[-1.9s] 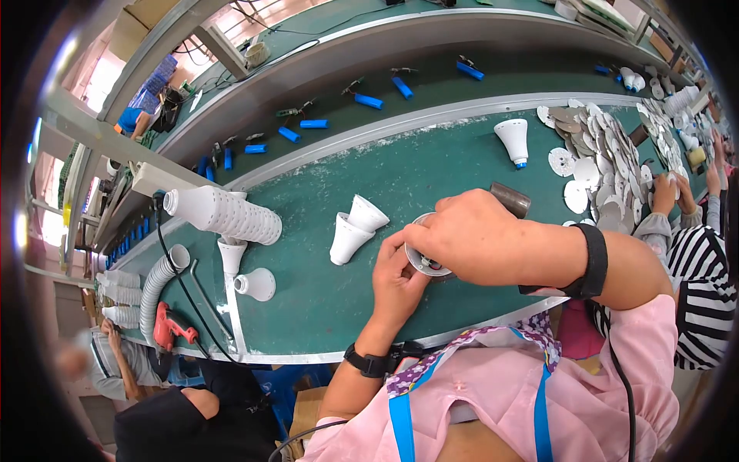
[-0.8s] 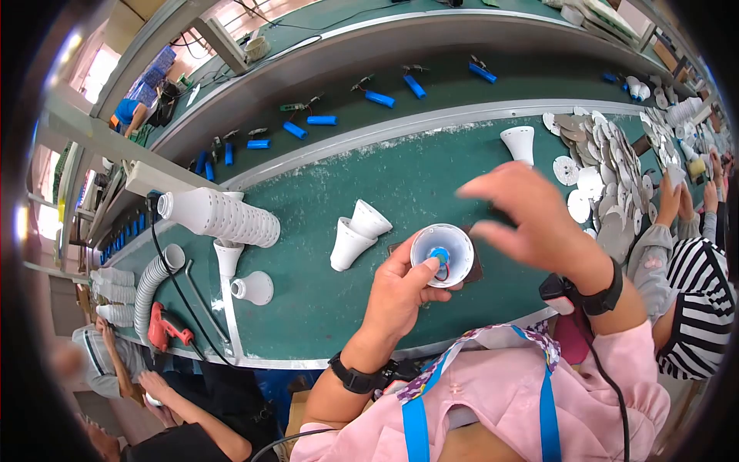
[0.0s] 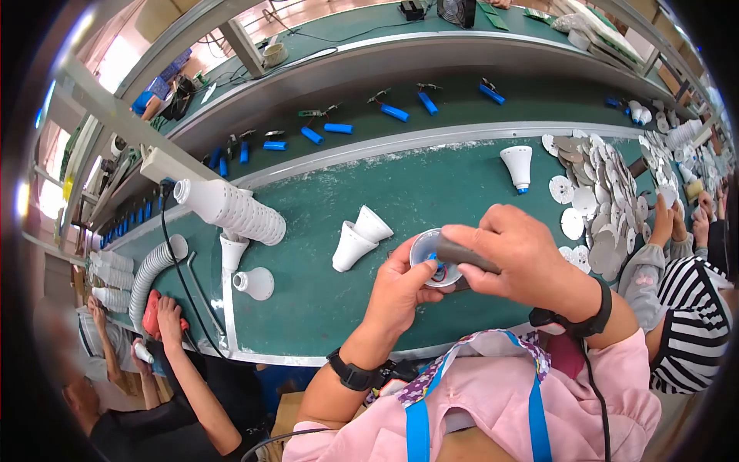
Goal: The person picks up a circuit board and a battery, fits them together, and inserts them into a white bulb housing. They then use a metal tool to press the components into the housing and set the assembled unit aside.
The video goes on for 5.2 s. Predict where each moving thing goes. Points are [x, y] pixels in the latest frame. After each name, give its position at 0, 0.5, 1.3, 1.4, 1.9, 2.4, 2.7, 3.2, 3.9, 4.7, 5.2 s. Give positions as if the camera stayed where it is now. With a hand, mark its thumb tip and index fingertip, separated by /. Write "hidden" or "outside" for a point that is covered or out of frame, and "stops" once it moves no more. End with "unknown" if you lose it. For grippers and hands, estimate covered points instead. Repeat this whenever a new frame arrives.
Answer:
white bulb housing: [434, 258] [435, 263] [437, 259] [436, 259] [436, 259] [527, 186] [532, 193] [540, 203] stops
metal cylinder tool: [462, 254] [453, 246] [490, 223] [497, 225] [492, 238] stops
white bulb housing: [351, 246] [351, 246] [351, 246] [351, 246] [351, 246] [351, 246] [351, 246] [351, 246] [351, 246] [351, 302] [394, 310]
blue battery with circuit board: [395, 112] [395, 112] [395, 112] [395, 112] [395, 112] [420, 102] [457, 110] [447, 313] [403, 321] [392, 321] [421, 346]
blue battery with circuit board: [434, 262] [434, 265] [434, 265] [435, 264] [435, 264] [525, 192] hidden hidden hidden hidden hidden
left hand: [431, 260]/[434, 235] [418, 253]/[435, 238] [407, 250]/[426, 238] [395, 244]/[410, 234] [414, 136]/[399, 113] [406, 120]/[394, 109] [422, 134]/[419, 120] [416, 297]/[420, 273] [375, 300]/[376, 296] [350, 320]/[336, 290] [387, 330]/[369, 302]
right hand: [470, 267]/[451, 232] [457, 266]/[440, 233] [484, 241]/[479, 204] [494, 238]/[495, 206] [440, 286]/[440, 208] [515, 197]/[535, 164] [535, 191]/[547, 175] [450, 241]/[432, 248] [403, 308]/[395, 306] [398, 298]/[392, 296] [403, 316]/[394, 317]

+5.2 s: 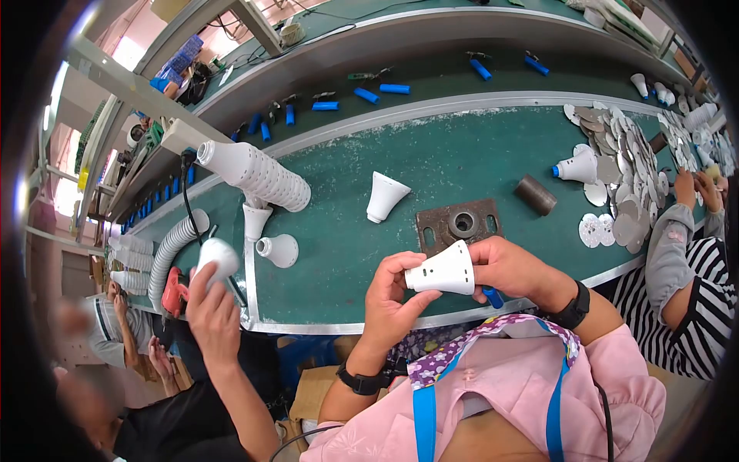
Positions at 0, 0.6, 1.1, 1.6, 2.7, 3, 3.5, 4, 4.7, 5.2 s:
metal cylinder tool: [535, 195] [535, 195] [535, 195] [535, 195] [535, 195] [535, 195] [535, 195] [535, 195] [533, 186] [532, 178]
white bulb housing: [445, 270] [445, 272] [449, 276] [439, 266] [433, 246] [439, 246] [467, 206] [456, 215] [465, 214] [468, 215]
blue battery with circuit board: [492, 296] [498, 296] [497, 298] hidden [472, 240] [458, 248] [476, 214] [471, 215] stops
left hand: [438, 293]/[419, 261] [437, 297]/[422, 269] [440, 301]/[427, 271] [415, 282]/[405, 263] [400, 262]/[407, 247] [406, 259]/[415, 244] [455, 232]/[449, 198] [462, 236]/[453, 209] [463, 214]/[462, 195] [464, 216]/[463, 197]
right hand: [456, 274]/[445, 279] [459, 275]/[448, 280] [465, 275]/[454, 283] [457, 277]/[442, 274] [482, 264]/[485, 255] [474, 262]/[471, 253] [488, 222]/[491, 207] [477, 221]/[475, 209] [497, 203]/[486, 168] [526, 193]/[525, 142]

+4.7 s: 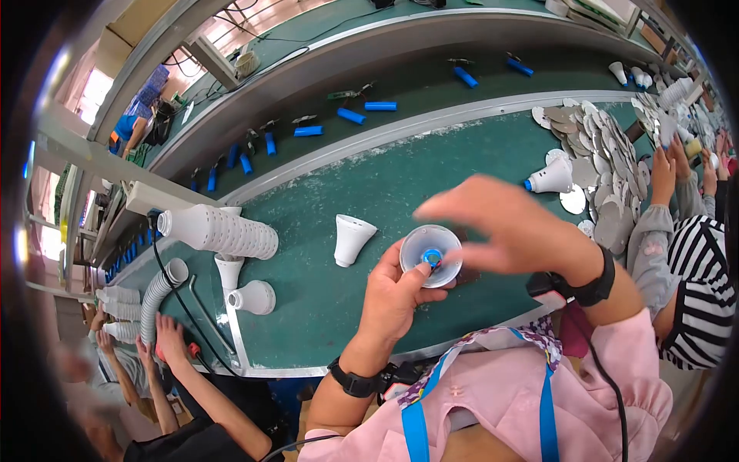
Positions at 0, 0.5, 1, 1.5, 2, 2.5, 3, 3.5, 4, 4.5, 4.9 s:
metal cylinder tool: [504, 213] [499, 212] [432, 255] [431, 246] [429, 251] [490, 243] [499, 246] stops
white bulb housing: [431, 256] [435, 257] [426, 257] [430, 263] [427, 262] [432, 256] [472, 203] [546, 173] [551, 153] stops
blue battery with circuit board: [381, 106] [381, 106] [381, 106] [381, 106] [381, 106] [381, 106] [381, 106] [381, 106] [429, 126] [485, 154] [468, 295]
left hand: [428, 262]/[426, 237] [429, 264]/[428, 239] [420, 267]/[427, 237] [419, 270]/[429, 241] [416, 269]/[426, 238] [386, 268]/[391, 247] [377, 278]/[382, 262] [374, 202]/[371, 181] [427, 95]/[403, 92] [469, 176]/[464, 162] [437, 301]/[435, 299]
right hand: [460, 251]/[445, 219] [493, 232]/[488, 181] [447, 269]/[417, 233] [439, 268]/[405, 230] [444, 267]/[414, 236] [484, 259]/[483, 219] [478, 189]/[464, 169] [544, 162]/[551, 148] [548, 180]/[558, 147] [506, 164]/[493, 151] [436, 251]/[426, 247]

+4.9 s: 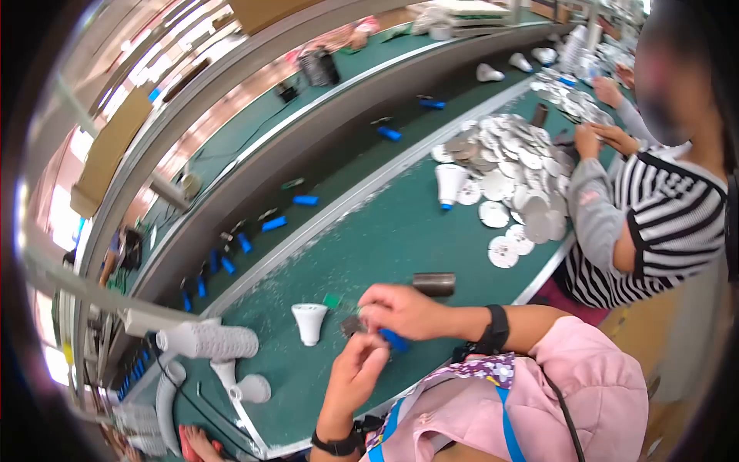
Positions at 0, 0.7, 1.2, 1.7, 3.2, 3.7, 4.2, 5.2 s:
white bulb housing: [308, 322] [308, 322] [329, 330] [369, 370] [373, 374] [363, 364] [355, 350] [375, 316]
blue battery with circuit board: [390, 337] [408, 370] [399, 324] [429, 371] [417, 378] hidden hidden [367, 320]
left hand: [382, 349]/[381, 347] [312, 353]/[299, 346] [332, 355]/[315, 340] [375, 386]/[345, 371] [373, 390]/[352, 376] [348, 375]/[352, 367] [336, 371]/[341, 357] [379, 325]/[362, 305]
right hand: [365, 311]/[360, 310] [370, 350]/[368, 357] [382, 317]/[381, 320] [382, 369]/[380, 369] [384, 375]/[373, 373] [379, 379]/[369, 368] [397, 346]/[390, 343] [372, 317]/[363, 313]

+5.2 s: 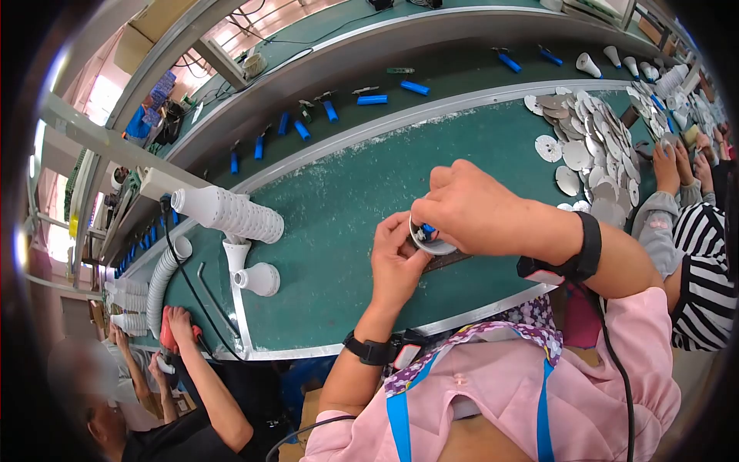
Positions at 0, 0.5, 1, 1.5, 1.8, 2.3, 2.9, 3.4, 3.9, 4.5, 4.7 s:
metal cylinder tool: [496, 218] [496, 218] [496, 218] [496, 218] [496, 218] [477, 196] [428, 212] [457, 183] [424, 213] [466, 198] [473, 222]
left hand: [431, 244]/[421, 215] [433, 244]/[416, 222] [433, 248]/[419, 228] [416, 230]/[418, 209] [417, 227]/[420, 209] [419, 229]/[420, 208] [408, 234]/[417, 209] [405, 236]/[415, 213] [405, 237]/[414, 211] [399, 237]/[409, 213] [367, 228]/[380, 212]
right hand: [438, 228]/[431, 219] [440, 233]/[433, 221] [430, 231]/[429, 223] [432, 234]/[429, 226] [466, 220]/[455, 187] [469, 208]/[458, 154] [442, 228]/[402, 195] [463, 202]/[431, 161] [442, 224]/[402, 197] [469, 218]/[451, 176] [477, 236]/[468, 194]

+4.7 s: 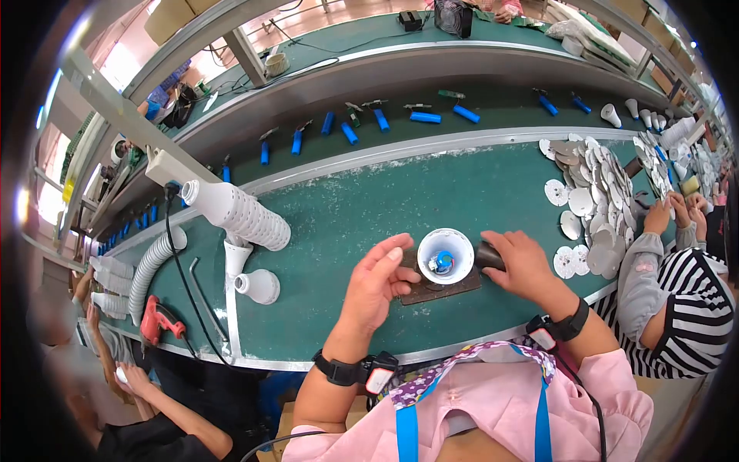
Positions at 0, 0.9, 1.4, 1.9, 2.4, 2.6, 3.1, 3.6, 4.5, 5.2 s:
metal cylinder tool: [490, 256] [517, 193] stops
white bulb housing: [446, 256] [543, 190] [557, 193] stops
white bulb housing: [257, 286] [257, 286] [257, 286] [257, 286] [257, 286] [257, 286] [319, 264] [360, 300] [420, 313] [416, 308]
short stack of white bulb housings: [269, 288] [269, 288] [269, 288] [269, 288] [269, 288] [269, 288] [362, 256] [356, 262] stops
blue battery with circuit board: [425, 117] [425, 117] [458, 102] [460, 192] [395, 328] [415, 326] [448, 311] [437, 320] [463, 334] hidden
left hand: [396, 251]/[407, 237] [411, 148]/[404, 128] [434, 126]/[431, 116] [432, 221]/[432, 205] [382, 304]/[386, 289] [289, 289]/[261, 277] [297, 271]/[294, 262] [339, 320]/[326, 290] [407, 331]/[396, 304] [406, 329]/[396, 305]
right hand: [491, 269]/[488, 230] [545, 182]/[551, 174] [554, 188]/[562, 166] [467, 217]/[450, 225] [414, 312]/[406, 313] [416, 304]/[408, 311] [437, 289]/[428, 298] [425, 293]/[415, 304] [436, 314]/[421, 319] [437, 312]/[418, 312]

